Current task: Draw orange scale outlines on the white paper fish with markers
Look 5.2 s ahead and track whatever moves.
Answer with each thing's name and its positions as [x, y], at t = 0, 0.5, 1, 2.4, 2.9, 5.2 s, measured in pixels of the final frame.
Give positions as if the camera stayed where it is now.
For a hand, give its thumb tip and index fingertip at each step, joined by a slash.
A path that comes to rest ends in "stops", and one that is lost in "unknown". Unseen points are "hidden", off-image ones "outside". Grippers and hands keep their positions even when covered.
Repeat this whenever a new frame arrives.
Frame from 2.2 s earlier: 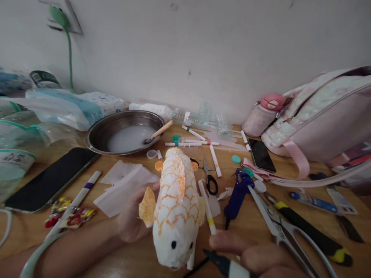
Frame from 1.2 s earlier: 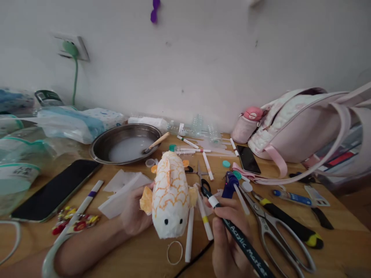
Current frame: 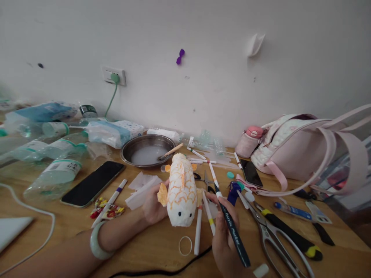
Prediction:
white paper fish with orange scales: [181, 190] [181, 179] [185, 181] [183, 183] [183, 186] hidden
black acrylic marker: [232, 229] [231, 226] hidden [224, 226] [223, 227] [235, 224]
left hand: [173, 181]/[182, 182] [172, 176]/[179, 165] [177, 179]/[182, 166] [177, 183]/[177, 174] [174, 180]/[176, 177] unknown

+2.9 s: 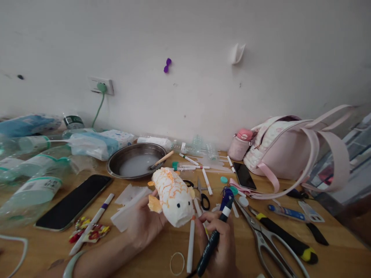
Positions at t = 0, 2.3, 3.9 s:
white paper fish with orange scales: [173, 196] hidden [181, 220]
black acrylic marker: [213, 239] [226, 235] [210, 228]
right hand: [201, 222]/[204, 232] [215, 220]/[210, 210] [200, 212]/[195, 209]

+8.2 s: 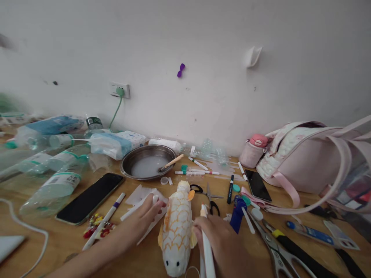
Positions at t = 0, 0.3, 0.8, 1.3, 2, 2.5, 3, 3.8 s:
white paper fish with orange scales: [178, 229] [178, 229] [178, 228] [180, 227] [183, 203] [181, 211] [191, 219] [191, 223]
white marker with light orange tip: [207, 243] [198, 223] [193, 211] [197, 207] [215, 217] [249, 219] [247, 219] [254, 222]
white marker cap: hidden [163, 188] [163, 188] [158, 186] [159, 185] [160, 189] [169, 203] [168, 207]
right hand: [201, 229]/[194, 234] [192, 210]/[194, 214] [182, 209]/[191, 207] [180, 210]/[196, 202] [187, 215]/[203, 200] [226, 215]/[223, 196] [220, 203]/[221, 206] [228, 202]/[229, 208]

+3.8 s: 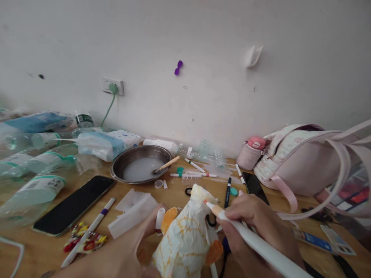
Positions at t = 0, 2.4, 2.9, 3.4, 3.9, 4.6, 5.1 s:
white paper fish with orange scales: [185, 238] hidden [179, 235] [177, 238] [173, 232] [175, 232] [174, 226]
white marker with light orange tip: [258, 243] [282, 237] [272, 224] [268, 232] [256, 224] [251, 233] [244, 226]
white marker cap: [160, 219] hidden [157, 221] [155, 223] [156, 224] [159, 232] [161, 235]
right hand: [228, 216]/[229, 223] [240, 225]/[232, 209] [232, 213]/[228, 206] [234, 219]/[229, 212] [225, 218]/[221, 210] [223, 221]/[220, 214] [220, 218]/[215, 215]

